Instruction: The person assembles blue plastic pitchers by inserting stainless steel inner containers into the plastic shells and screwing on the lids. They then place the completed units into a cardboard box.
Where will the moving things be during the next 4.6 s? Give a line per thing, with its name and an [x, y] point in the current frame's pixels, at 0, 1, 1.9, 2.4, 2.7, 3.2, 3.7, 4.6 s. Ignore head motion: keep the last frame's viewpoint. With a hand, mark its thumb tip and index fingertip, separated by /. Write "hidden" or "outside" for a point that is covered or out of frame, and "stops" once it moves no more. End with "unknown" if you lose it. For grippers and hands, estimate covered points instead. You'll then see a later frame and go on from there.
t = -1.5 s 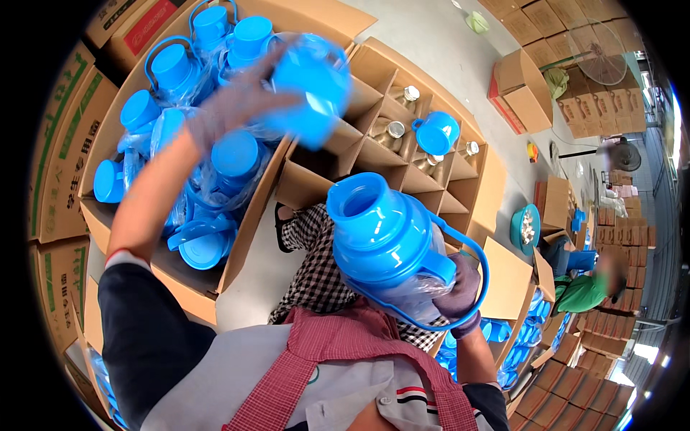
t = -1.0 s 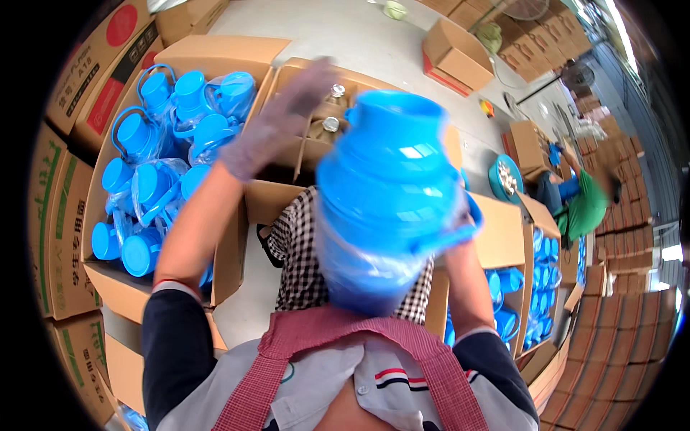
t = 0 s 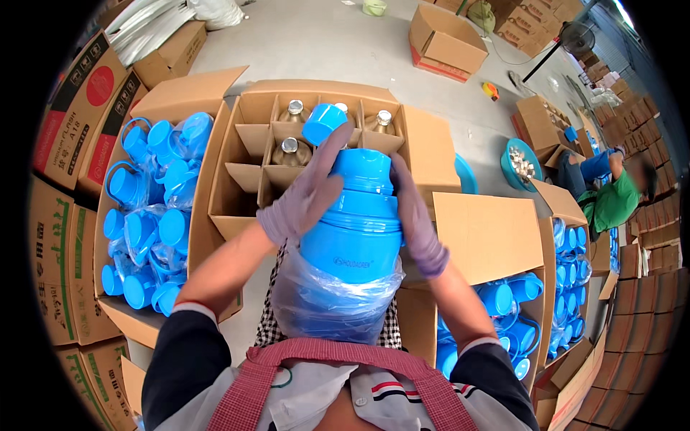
blue plastic pitcher shell with handle: [343, 275] [345, 255] stops
blue screw-on pitcher top: [359, 185] [276, 154] [279, 156] [279, 156] [279, 156] [412, 60] [444, 112] [446, 121]
shiny silver inner flask: [381, 124] [381, 124] [420, 79] [413, 86] [404, 113] [379, 184] [427, 113] [413, 140]
left hand: [384, 186]/[350, 118] [276, 157]/[258, 125] [419, 65]/[424, 32] [509, 52]/outside [299, 92]/[279, 54] [366, 70]/outside [418, 140]/[470, 59] [426, 173]/[474, 79]
right hand: [386, 196]/[384, 162] [394, 176]/[392, 158] [432, 154]/[413, 153] [449, 150]/[401, 118] [391, 172]/[406, 155] [383, 174]/[401, 160] [398, 147]/[411, 134] [397, 163]/[411, 150]

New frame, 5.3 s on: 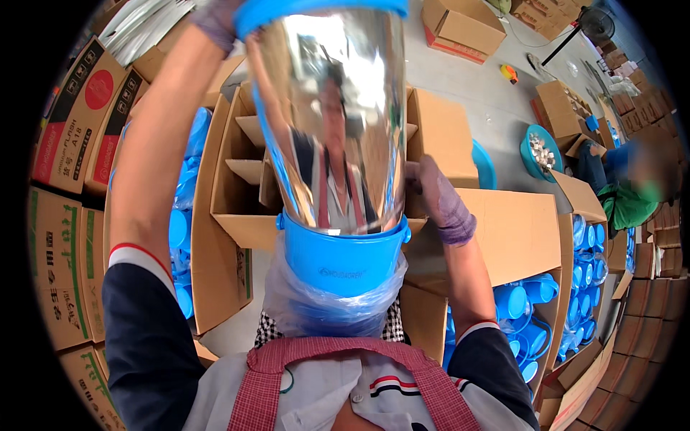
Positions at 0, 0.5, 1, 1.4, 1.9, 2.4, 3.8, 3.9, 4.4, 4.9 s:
blue plastic pitcher shell with handle: [341, 275] [341, 275] [341, 275] [341, 275] [341, 275] [341, 275] [315, 328] [318, 325] [313, 315] [314, 350]
blue screw-on pitcher top: [321, 6] [359, 189] [385, 200] [376, 189] [350, 182] [375, 188] [194, 321] [198, 320] [204, 309] [206, 326]
left hand: outside [370, 180]/[377, 113] [407, 199]/[421, 102] [388, 225]/[410, 126] [322, 163]/[298, 103] [394, 221]/[408, 123] [197, 248]/[218, 238] [210, 254]/[227, 238] [196, 258]/[218, 246] [160, 332]/[142, 281]
right hand: [405, 165]/[392, 170] [392, 147]/[358, 135] [420, 128]/[369, 126] [420, 149]/[378, 139] [470, 152]/[408, 145] [391, 180]/[388, 149] [371, 416]/[350, 425] [374, 412]/[353, 421] [368, 376]/[374, 363] [384, 328]/[370, 304]

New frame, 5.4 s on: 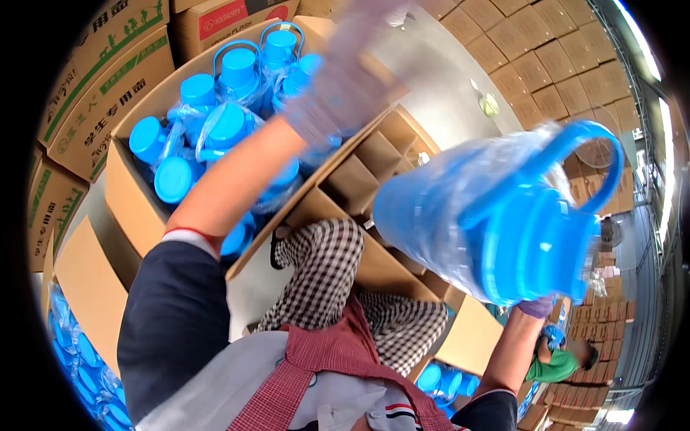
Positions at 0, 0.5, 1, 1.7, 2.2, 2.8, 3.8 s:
blue plastic pitcher shell with handle: [458, 215] [329, 77] [297, 94] [275, 104] [269, 110] [269, 110] hidden
blue screw-on pitcher top: [544, 248] [429, 70] [350, 67] [271, 91] [259, 93] [259, 93] hidden
shiny silver inner flask: hidden hidden [376, 56] [269, 90] [270, 100] hidden hidden
blue plastic pitcher shell with handle: [244, 92] [244, 92] [244, 92] [235, 85] [235, 68] [311, 29] [400, 308]
blue screw-on pitcher top: hidden hidden [239, 79] [234, 77] [232, 56] outside [459, 240]
blue cup lid: [238, 67] [238, 67] [238, 67] [236, 61] [230, 40] hidden hidden
left hand: [420, 73]/[416, 28] [252, 19]/[277, 29] [254, 75]/[274, 74] [238, 60]/[234, 35] [242, 29]/[228, 21] outside [467, 245]/[462, 242]
right hand: [557, 237]/[545, 217] [409, 94]/[403, 87] [357, 91]/[356, 91] [285, 121]/[292, 109] [225, 112]/[232, 111] [361, 40]/[359, 34] [507, 298]/[505, 286]

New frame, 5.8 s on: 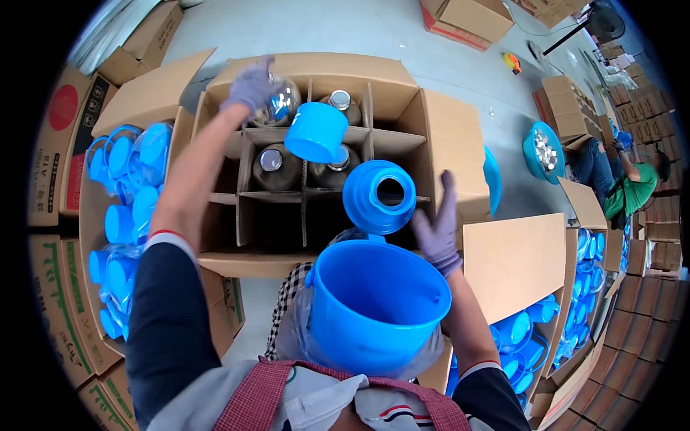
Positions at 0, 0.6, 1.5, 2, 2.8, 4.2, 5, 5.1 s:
blue screw-on pitcher top: [379, 197] [379, 197] [581, 320] [576, 341] hidden [395, 272] [377, 275] [380, 267]
shiny silver inner flask: [272, 102] [524, 99] [492, 138] [484, 186] [429, 235] hidden hidden hidden
right hand: [412, 210]/[448, 173] [546, 212]/[497, 148] [482, 241]/[444, 202] [476, 226]/[453, 190] [489, 207]/[418, 184] [430, 253]/[375, 199] [411, 273]/[395, 237] [431, 263]/[428, 224]

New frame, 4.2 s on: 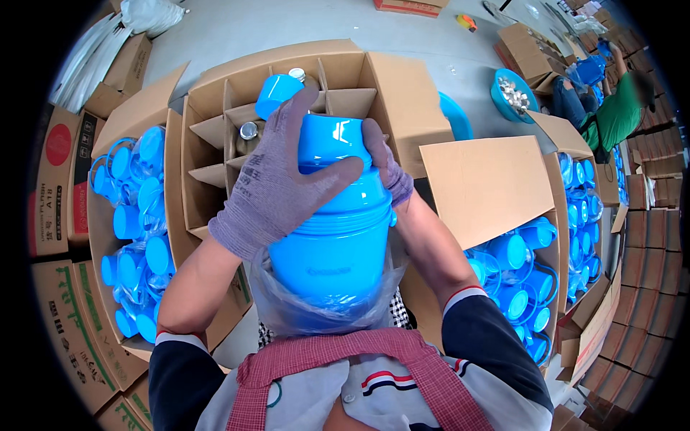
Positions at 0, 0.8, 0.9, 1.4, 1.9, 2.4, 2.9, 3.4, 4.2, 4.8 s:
blue plastic pitcher shell with handle: [329, 275] [329, 275] [329, 275] [329, 275] [329, 275] [329, 275] [329, 275] [329, 275] [310, 299] [289, 320]
blue screw-on pitcher top: [336, 167] [324, 173] [325, 167] [363, 171] [326, 168] [337, 171] [327, 170] [334, 174] [305, 162] [179, 305]
left hand: [345, 167]/[314, 89] [314, 183]/[306, 92] [286, 164]/[261, 85] [360, 174]/[351, 96] [292, 167]/[261, 87] [337, 191]/[327, 93] [315, 160]/[276, 87] [320, 164]/[315, 118] [280, 146]/[311, 100] [167, 282]/[189, 262]
right hand: [355, 138]/[314, 120] [345, 158]/[334, 144] [362, 150]/[359, 129] [395, 105]/[344, 124] [436, 108]/[374, 126] [410, 115]/[350, 137] [424, 162]/[386, 141] [348, 228]/[370, 161] [388, 227]/[402, 175] [370, 346]/[370, 327]

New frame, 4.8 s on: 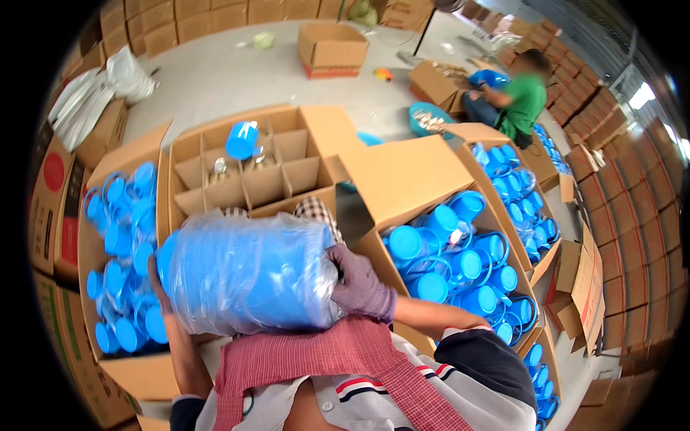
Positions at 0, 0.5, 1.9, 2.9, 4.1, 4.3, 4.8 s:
blue plastic pitcher shell with handle: [257, 275] [260, 274] [101, 233] [113, 246] stops
blue screw-on pitcher top: [167, 264] [172, 266] [95, 231] [106, 244] stops
shiny silver inner flask: hidden hidden [92, 228] [102, 242] [102, 242] [102, 242] hidden
blue plastic pitcher shell with handle: [103, 218] [103, 218] hidden [107, 204] [147, 175] [170, 185] [201, 186]
blue cup lid: [94, 206] [94, 206] hidden [91, 194] [82, 188] [106, 205] [91, 231]
left hand: [157, 257]/[178, 244] [157, 259]/[181, 246] [78, 237]/[84, 204] [90, 187]/[84, 185] [109, 183]/[112, 161] [126, 196]/[136, 188] [101, 227]/[87, 222]
right hand: [324, 283]/[320, 263] [328, 289]/[324, 272] [92, 206]/[100, 205] [114, 213]/[121, 209] [146, 161]/[146, 149] [167, 183]/[169, 168] [205, 172]/[211, 162]

